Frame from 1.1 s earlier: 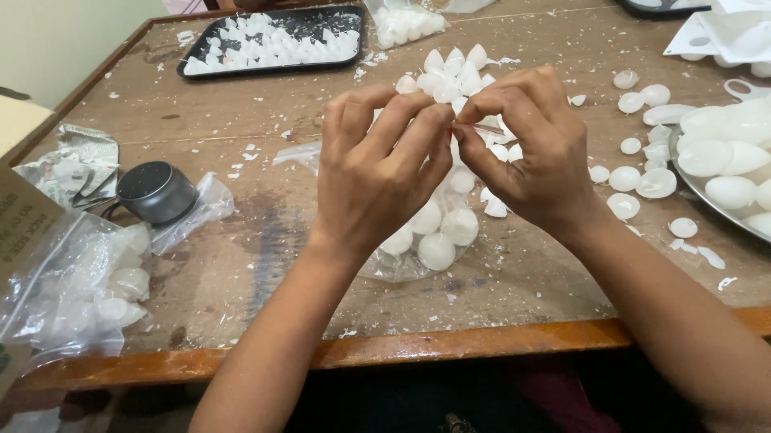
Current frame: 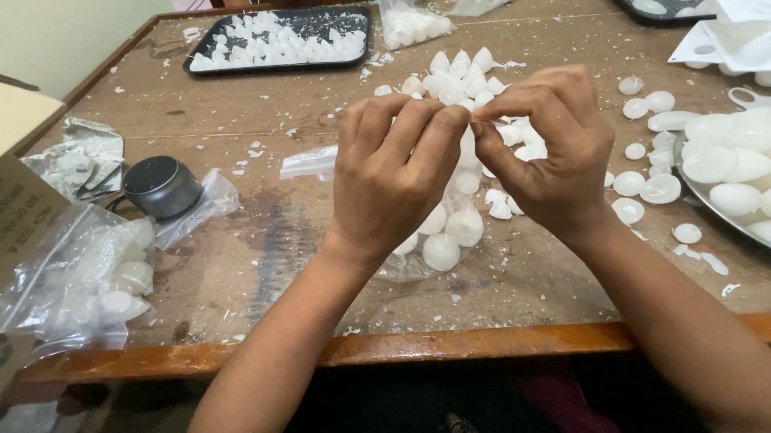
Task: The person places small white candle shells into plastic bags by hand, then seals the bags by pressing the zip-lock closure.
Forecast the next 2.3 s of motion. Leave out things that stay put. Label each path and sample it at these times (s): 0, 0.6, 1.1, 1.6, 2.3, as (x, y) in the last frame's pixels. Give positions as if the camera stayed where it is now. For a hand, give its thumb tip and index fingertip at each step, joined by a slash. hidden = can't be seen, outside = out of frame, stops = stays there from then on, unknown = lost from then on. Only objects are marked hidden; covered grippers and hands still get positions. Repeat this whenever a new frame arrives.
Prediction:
left hand: (447, 125)/(454, 111) (463, 135)/(458, 115) (468, 137)/(467, 115) stops
right hand: (475, 119)/(493, 121) (482, 123)/(501, 120) (485, 124)/(507, 121) (490, 127)/(509, 123) (487, 134)/(506, 119)

